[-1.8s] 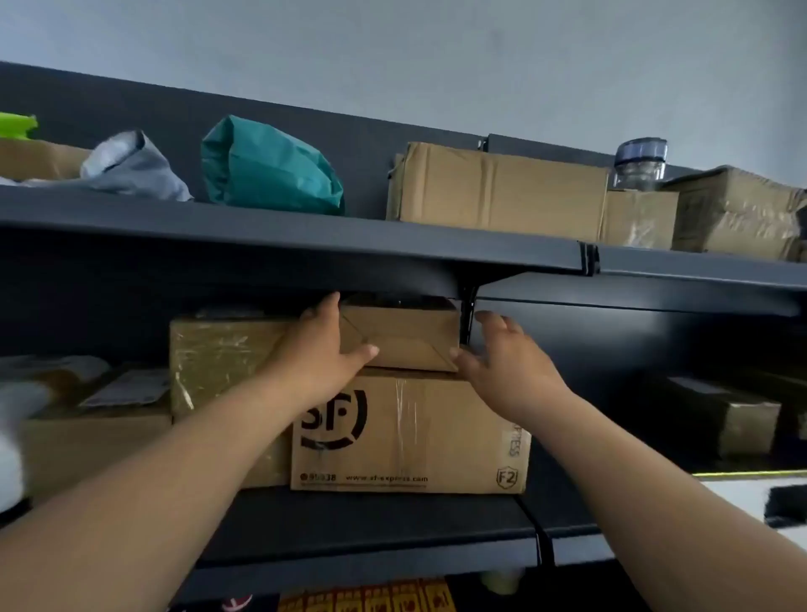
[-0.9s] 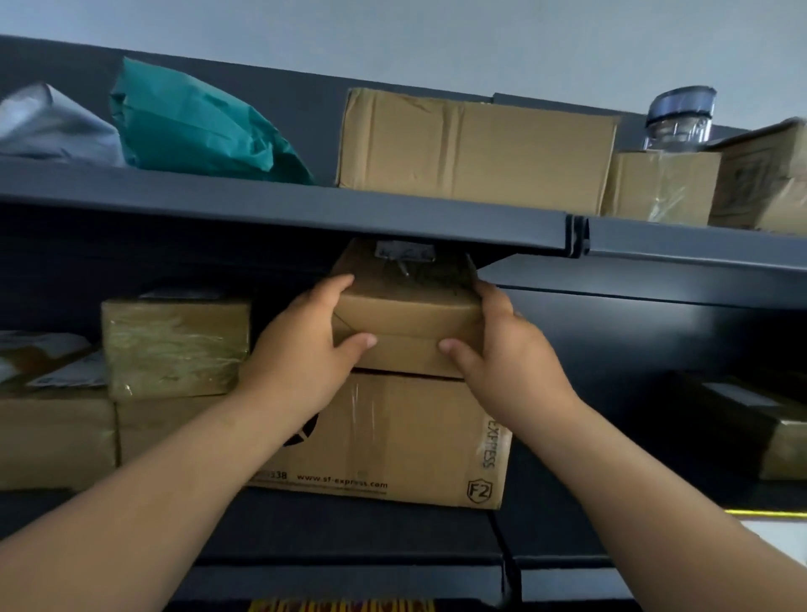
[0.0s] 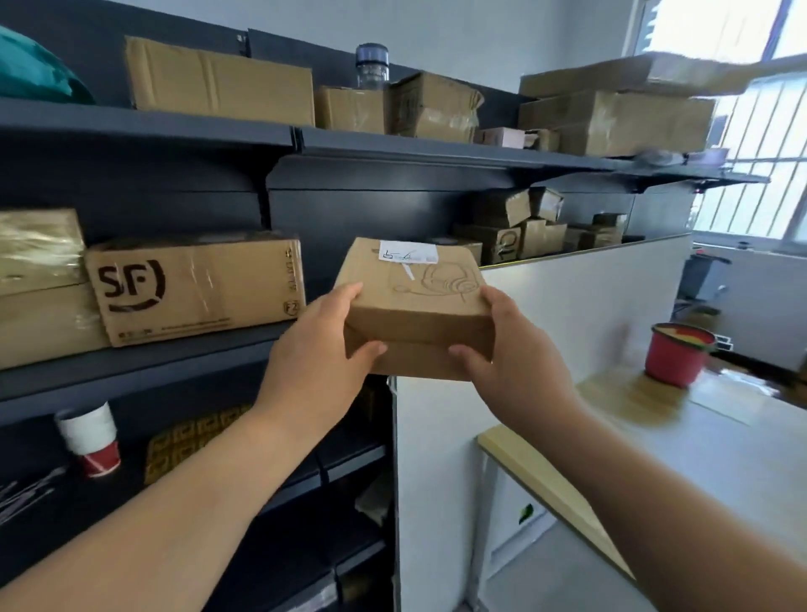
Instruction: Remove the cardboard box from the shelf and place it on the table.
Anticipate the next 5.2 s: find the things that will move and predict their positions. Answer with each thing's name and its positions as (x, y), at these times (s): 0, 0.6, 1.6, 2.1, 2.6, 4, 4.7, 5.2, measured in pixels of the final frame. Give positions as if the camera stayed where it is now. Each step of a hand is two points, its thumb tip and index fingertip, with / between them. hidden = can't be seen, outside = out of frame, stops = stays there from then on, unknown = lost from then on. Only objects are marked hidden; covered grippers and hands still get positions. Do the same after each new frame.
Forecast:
small cardboard box with headphone drawing: (414, 307) (613, 367) (638, 406) (630, 405) (645, 404) stops
cardboard box with yellowish tape and shipping label: (35, 250) (35, 250) (35, 250) (35, 250) (35, 250) (35, 250) (7, 244) outside
left hand: (385, 336)/(363, 272) (611, 382)/(592, 347) (638, 411)/(623, 387) (630, 410)/(610, 386) (581, 350)/(561, 324) (38, 282)/outside outside outside
right hand: (452, 341)/(481, 276) (662, 393)/(683, 348) (673, 417)/(678, 395) (662, 416)/(670, 399) (599, 346)/(602, 325) (132, 264)/(148, 215) (18, 227)/(68, 192) outside/(18, 198)

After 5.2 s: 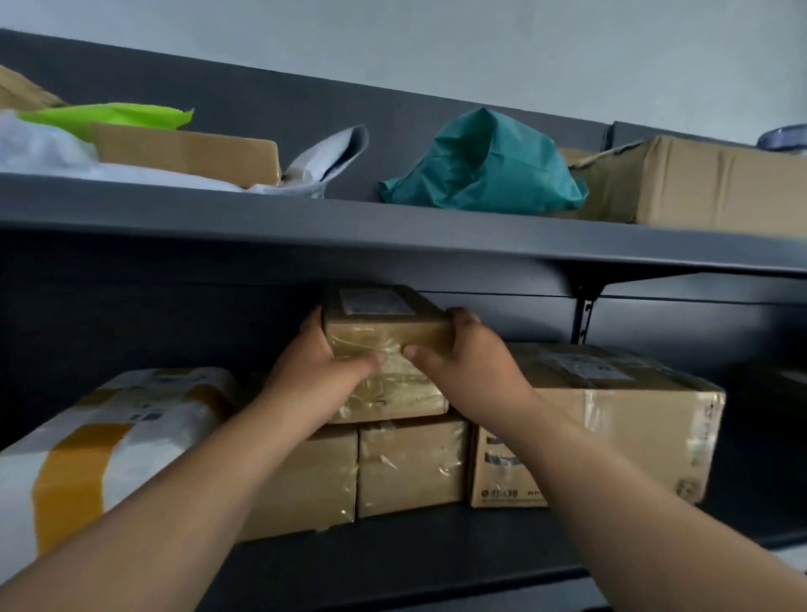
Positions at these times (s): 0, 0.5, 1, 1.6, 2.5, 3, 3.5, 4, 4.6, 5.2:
cardboard box with yellowish tape and shipping label: (385, 351) (523, 425) outside outside outside outside outside outside stops
left hand: (387, 354)/(360, 312) (571, 518)/(453, 364) unknown
right hand: (407, 344)/(439, 318) (580, 495)/(618, 395) unknown

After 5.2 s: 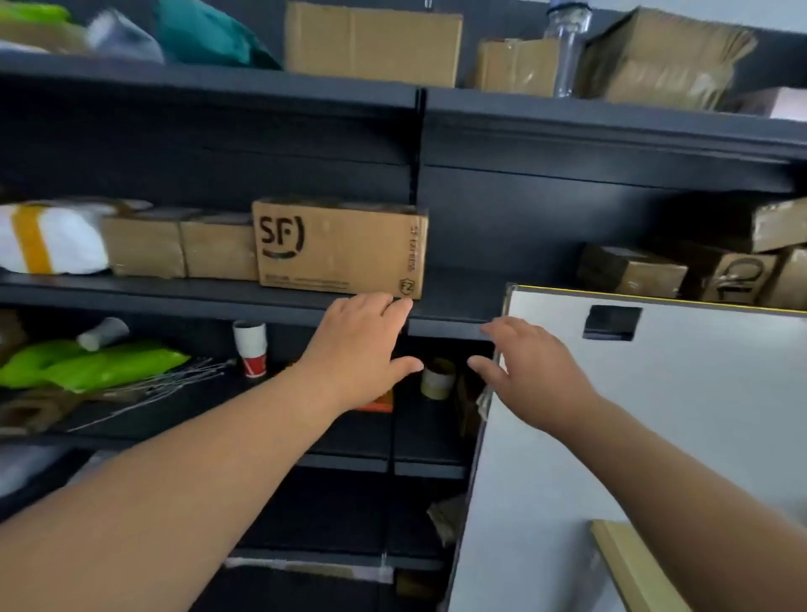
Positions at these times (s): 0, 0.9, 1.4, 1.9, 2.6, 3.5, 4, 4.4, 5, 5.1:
white parcel with orange tape: (57, 236) (57, 236) (43, 222) (48, 224) outside (275, 400) (582, 512) (746, 568) outside outside
left hand: (429, 355)/(415, 287) (36, 256)/outside (23, 233)/outside (37, 240)/(33, 191) outside (248, 477)/(295, 319) (550, 541)/(586, 437) (736, 598)/(726, 498) outside/(796, 546) outside/(802, 556)
right hand: (469, 352)/(480, 321) (101, 251)/(126, 221) (49, 225)/(86, 190) (42, 235)/(96, 205) outside/(10, 142) (263, 487)/(377, 426) (549, 562)/(671, 564) outside outside outside

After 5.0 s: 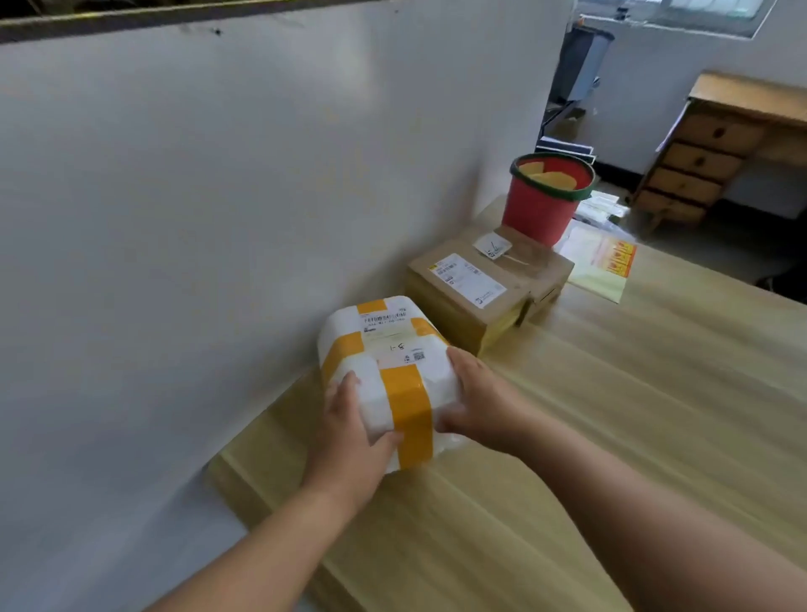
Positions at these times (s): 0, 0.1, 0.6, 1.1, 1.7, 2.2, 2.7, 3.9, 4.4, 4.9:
white parcel with orange tape: (391, 376) (393, 369) (407, 362) (417, 338) stops
left hand: (399, 425)/(352, 363) (406, 419)/(363, 363) (407, 398)/(368, 345) (55, 533)/outside unknown
right hand: (433, 422)/(448, 343) (444, 410)/(453, 335) (466, 361)/(459, 307) (158, 463)/(171, 341) unknown

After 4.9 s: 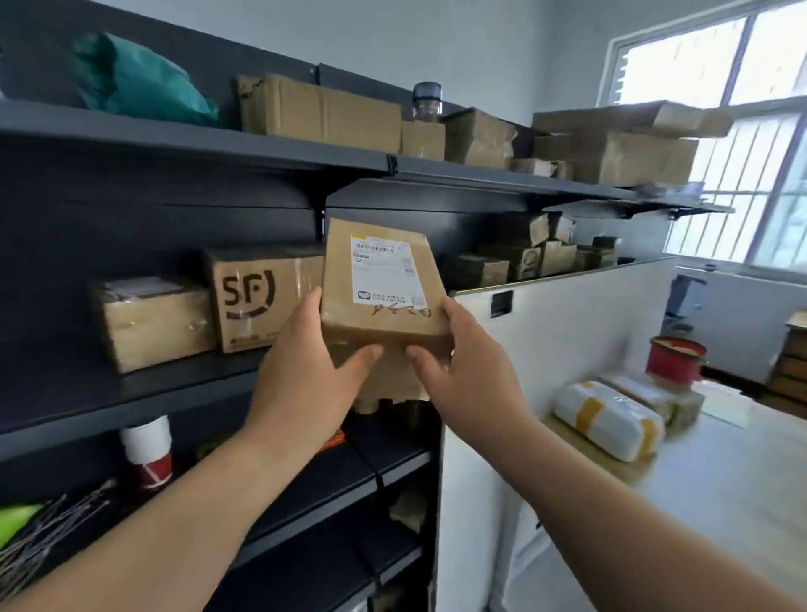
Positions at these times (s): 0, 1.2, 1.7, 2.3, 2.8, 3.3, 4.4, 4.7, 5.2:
small cardboard box with label and handwriting: (383, 307) (589, 421) (573, 429) stops
large SF Express cardboard box: (267, 298) (267, 298) (267, 298) (267, 298) (267, 298) (267, 298) (300, 291) (296, 291) (316, 279)
left hand: (383, 339)/(342, 279) (589, 409)/(570, 392) (592, 432)/(560, 411) (587, 425)/(558, 402) (530, 400)/(500, 365) (410, 397)/(363, 343) (265, 276)/(212, 233) (263, 277)/(211, 243) (282, 264)/(226, 219)
right hand: (407, 343)/(432, 290) (609, 419)/(622, 401) (608, 432)/(604, 413) (598, 416)/(591, 394) (543, 395)/(530, 372) (436, 384)/(423, 349) (345, 265)/(359, 234) (336, 269)/(353, 243) (363, 261)/(378, 231)

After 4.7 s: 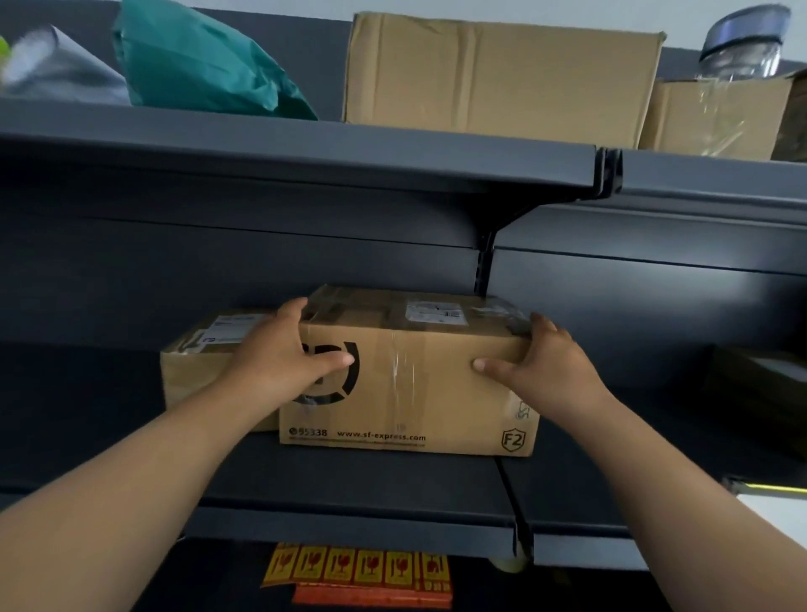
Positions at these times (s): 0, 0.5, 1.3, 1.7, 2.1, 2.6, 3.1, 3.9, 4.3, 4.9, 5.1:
large SF Express cardboard box: (411, 376) (417, 379) outside hidden hidden outside outside outside stops
left hand: (350, 355)/(304, 292) (338, 358)/(277, 268) unknown
right hand: (474, 360)/(524, 317) (506, 376)/(564, 313) unknown

